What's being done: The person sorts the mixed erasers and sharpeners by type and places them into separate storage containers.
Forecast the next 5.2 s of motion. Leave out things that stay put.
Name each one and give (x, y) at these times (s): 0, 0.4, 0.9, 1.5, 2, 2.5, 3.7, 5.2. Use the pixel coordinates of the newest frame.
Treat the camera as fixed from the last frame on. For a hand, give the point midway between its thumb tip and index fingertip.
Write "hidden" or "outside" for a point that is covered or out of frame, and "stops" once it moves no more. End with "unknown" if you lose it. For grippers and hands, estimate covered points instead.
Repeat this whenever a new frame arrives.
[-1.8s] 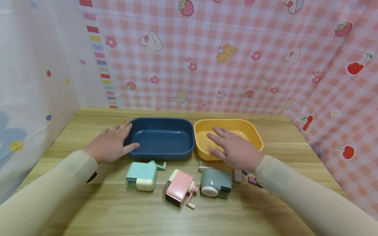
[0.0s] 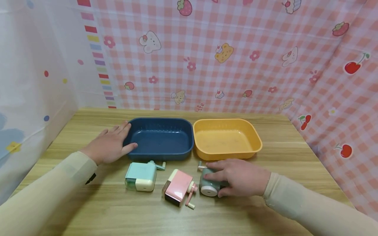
gray-green crank pencil sharpener: (213, 182) (213, 182) (213, 182) (214, 182) (214, 181) (215, 179) (211, 165) (188, 147)
right hand: (208, 182) (208, 183) (209, 182) (209, 182) (209, 182) (208, 181) (207, 171) (184, 152)

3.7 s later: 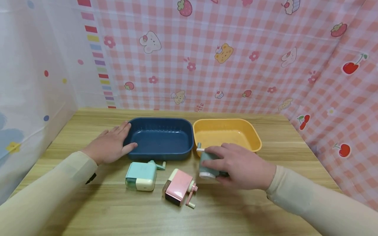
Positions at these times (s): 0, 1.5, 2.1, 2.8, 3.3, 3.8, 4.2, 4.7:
gray-green crank pencil sharpener: (211, 165) (188, 147) (175, 141) (162, 138) (158, 138) (154, 139) stops
right hand: (207, 171) (184, 152) (172, 145) (158, 142) (155, 141) stops

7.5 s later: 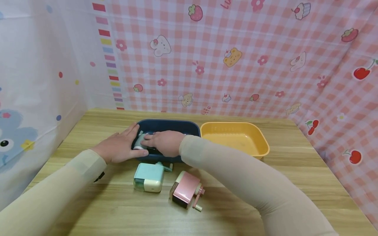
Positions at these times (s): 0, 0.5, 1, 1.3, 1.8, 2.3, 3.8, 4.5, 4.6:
right hand: (152, 144) (154, 142) (162, 140) (164, 141) (171, 147) (177, 154) (183, 177) (184, 190) (185, 191)

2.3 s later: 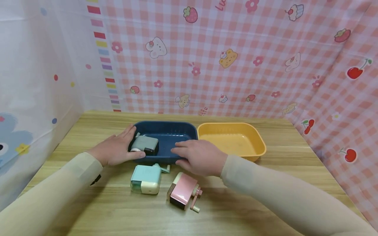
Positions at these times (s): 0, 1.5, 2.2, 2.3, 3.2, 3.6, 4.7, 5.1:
right hand: (173, 156) (180, 179) (181, 191) (182, 193) (181, 189) (182, 187) stops

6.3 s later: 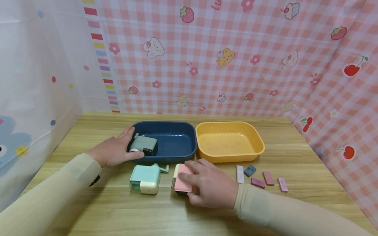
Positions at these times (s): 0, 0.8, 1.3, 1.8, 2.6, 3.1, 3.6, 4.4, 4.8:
pink crank pencil sharpener: (184, 179) (183, 174) (182, 170) (180, 165) (179, 159) (176, 153) (174, 145) (171, 139) (170, 138)
right hand: (182, 182) (182, 177) (180, 174) (180, 169) (178, 162) (176, 157) (174, 149) (170, 143) (169, 142)

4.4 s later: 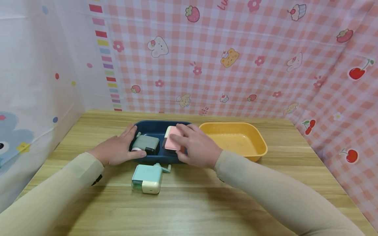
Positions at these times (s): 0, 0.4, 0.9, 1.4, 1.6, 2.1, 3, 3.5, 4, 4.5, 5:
pink crank pencil sharpener: (174, 139) (173, 138) (172, 137) (171, 138) (171, 138) (170, 139) (169, 139) (167, 139) stops

